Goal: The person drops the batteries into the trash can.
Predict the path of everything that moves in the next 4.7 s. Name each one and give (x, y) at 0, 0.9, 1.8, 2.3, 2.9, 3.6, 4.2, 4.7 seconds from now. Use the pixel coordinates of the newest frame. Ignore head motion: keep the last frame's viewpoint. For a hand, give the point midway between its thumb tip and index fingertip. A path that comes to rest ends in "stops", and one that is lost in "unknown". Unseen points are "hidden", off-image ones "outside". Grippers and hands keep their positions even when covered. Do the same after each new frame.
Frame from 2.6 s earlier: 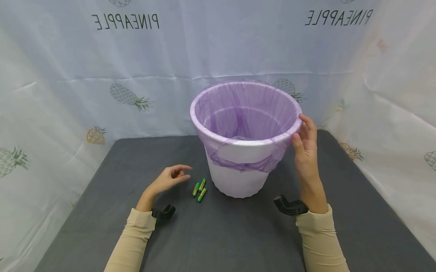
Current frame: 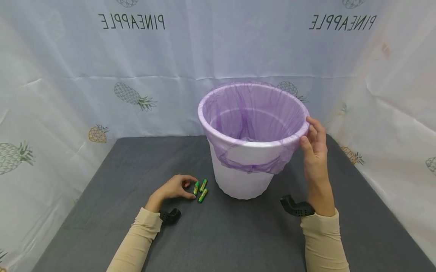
green and yellow battery: (196, 188) (193, 180) (188, 162) (187, 153) (187, 143) (186, 132) (192, 124) (200, 119)
left hand: (196, 193) (192, 184) (188, 167) (187, 158) (187, 147) (186, 136) (191, 128) (201, 122)

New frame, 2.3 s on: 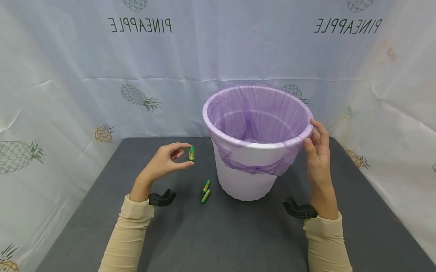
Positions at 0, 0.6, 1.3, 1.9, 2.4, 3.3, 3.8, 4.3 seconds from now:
green and yellow battery: (191, 153) (191, 143) (191, 132) (196, 125) (204, 120) (210, 118) hidden hidden
left hand: (191, 158) (191, 147) (190, 137) (196, 129) (206, 123) (211, 120) (207, 122) (196, 131)

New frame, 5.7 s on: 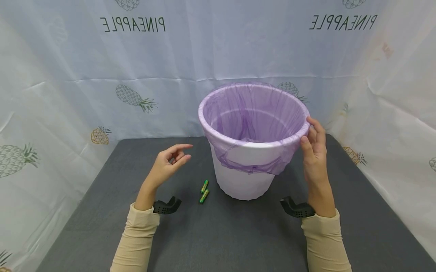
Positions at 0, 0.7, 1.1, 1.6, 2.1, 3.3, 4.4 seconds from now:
left hand: (189, 154) (194, 163) (196, 168) (198, 172) (200, 181) (204, 189) (197, 186)

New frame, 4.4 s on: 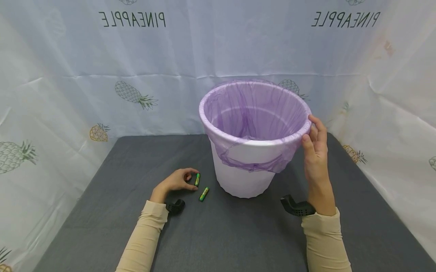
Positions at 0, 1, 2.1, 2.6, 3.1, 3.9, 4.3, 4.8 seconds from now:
green and yellow battery: (198, 180) (196, 178) (194, 167) (192, 162) (187, 154) (187, 138) (187, 132) (191, 126)
left hand: (197, 183) (197, 182) (194, 170) (193, 166) (188, 157) (188, 141) (188, 135) (191, 129)

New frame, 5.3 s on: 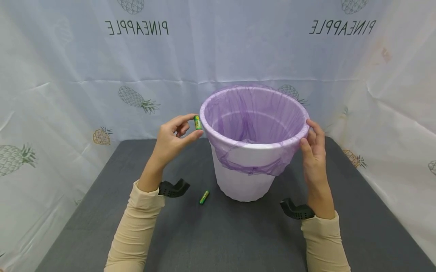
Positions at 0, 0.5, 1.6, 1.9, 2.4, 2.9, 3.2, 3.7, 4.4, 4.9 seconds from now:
green and yellow battery: (198, 122) (207, 119) hidden hidden hidden hidden hidden hidden hidden hidden
left hand: (200, 125) (208, 123) (208, 121) (201, 128) (194, 143) (191, 155) (191, 161) (190, 167) (195, 176) (198, 185)

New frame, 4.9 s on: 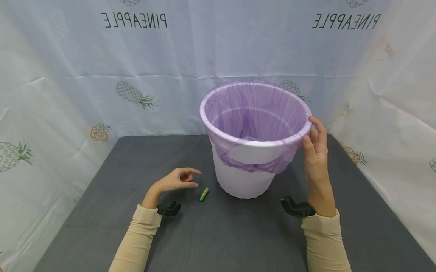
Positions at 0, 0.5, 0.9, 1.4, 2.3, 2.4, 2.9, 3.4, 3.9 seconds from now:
green and yellow battery: (204, 194) (204, 194) (204, 194) (204, 194) (204, 195) (204, 195) (200, 188) (195, 180) (194, 174)
left hand: (198, 182) (200, 187) (202, 191) (204, 195) (203, 199) (203, 198) (200, 192) (195, 183) (193, 177)

